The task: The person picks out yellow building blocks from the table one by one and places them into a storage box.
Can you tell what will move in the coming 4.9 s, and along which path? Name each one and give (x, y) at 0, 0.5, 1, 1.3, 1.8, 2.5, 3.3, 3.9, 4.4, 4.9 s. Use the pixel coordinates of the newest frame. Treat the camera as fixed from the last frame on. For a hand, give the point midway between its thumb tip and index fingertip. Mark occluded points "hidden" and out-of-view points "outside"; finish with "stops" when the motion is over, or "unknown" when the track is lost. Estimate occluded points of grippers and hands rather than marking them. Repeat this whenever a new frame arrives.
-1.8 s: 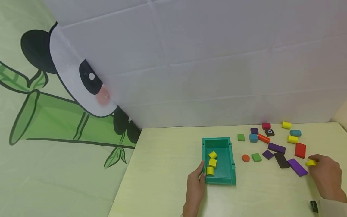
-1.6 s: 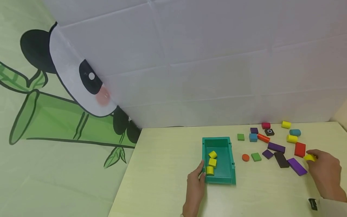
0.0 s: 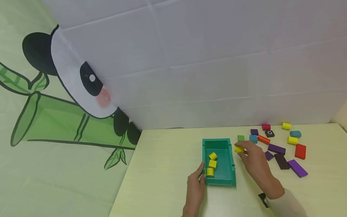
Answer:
yellow cylinder block: (240, 149) (227, 155) (220, 161) (217, 165) (218, 169) (217, 172) hidden hidden hidden (220, 173)
right hand: (232, 149) (219, 154) (213, 161) (211, 165) (211, 168) (211, 170) (210, 169) (210, 169) (210, 170) (211, 164)

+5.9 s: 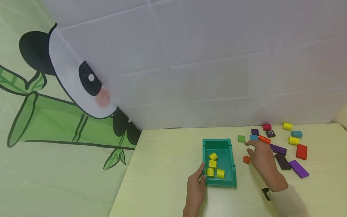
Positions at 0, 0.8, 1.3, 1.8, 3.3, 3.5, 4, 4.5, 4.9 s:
yellow cylinder block: (294, 140) (294, 140) (294, 140) (292, 139) (290, 138) (290, 138) (287, 135) (278, 135) (272, 135)
right hand: (241, 147) (267, 139) (277, 138) (281, 138) (285, 138) (285, 138) (279, 135) (269, 135) (262, 135)

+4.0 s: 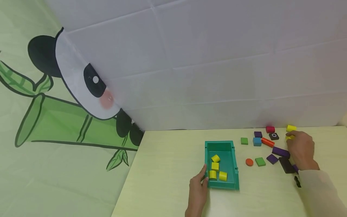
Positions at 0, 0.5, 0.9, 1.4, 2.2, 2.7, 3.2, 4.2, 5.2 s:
yellow cylinder block: (290, 137) (281, 137) (275, 137) (262, 141) (245, 148) (235, 150) (226, 155) (219, 163) hidden
right hand: (283, 137) (272, 137) (265, 137) (253, 141) (236, 148) (228, 150) (218, 154) (213, 161) (212, 163)

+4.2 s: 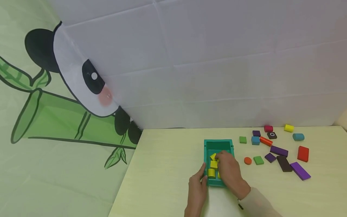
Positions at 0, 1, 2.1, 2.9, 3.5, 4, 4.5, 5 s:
right hand: (212, 160) (211, 162) (210, 160) (214, 152) (233, 140) (249, 134) (260, 132) (269, 121)

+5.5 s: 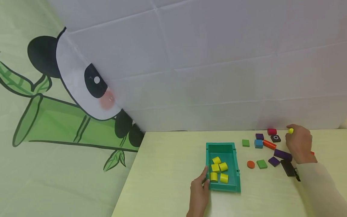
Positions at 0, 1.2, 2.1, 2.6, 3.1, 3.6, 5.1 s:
yellow cylinder block: (292, 131) (290, 141) (285, 152) (283, 144) (275, 129) (258, 128) (218, 156)
left hand: (203, 172) (199, 177) (193, 181) (195, 179) (199, 174) (199, 174) unknown
right hand: (282, 130) (288, 138) (289, 149) (284, 141) (272, 129) (256, 128) (222, 149)

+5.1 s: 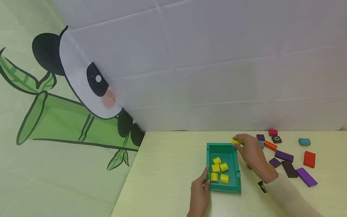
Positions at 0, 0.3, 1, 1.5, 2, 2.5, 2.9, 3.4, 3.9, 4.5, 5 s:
yellow cylinder block: (237, 142) (231, 145) (225, 153) (223, 156) (222, 156) hidden hidden hidden hidden hidden (224, 162)
right hand: (228, 142) (223, 145) (216, 153) (216, 155) (215, 156) (216, 159) (215, 160) (215, 162) (214, 162) (212, 164) (216, 161)

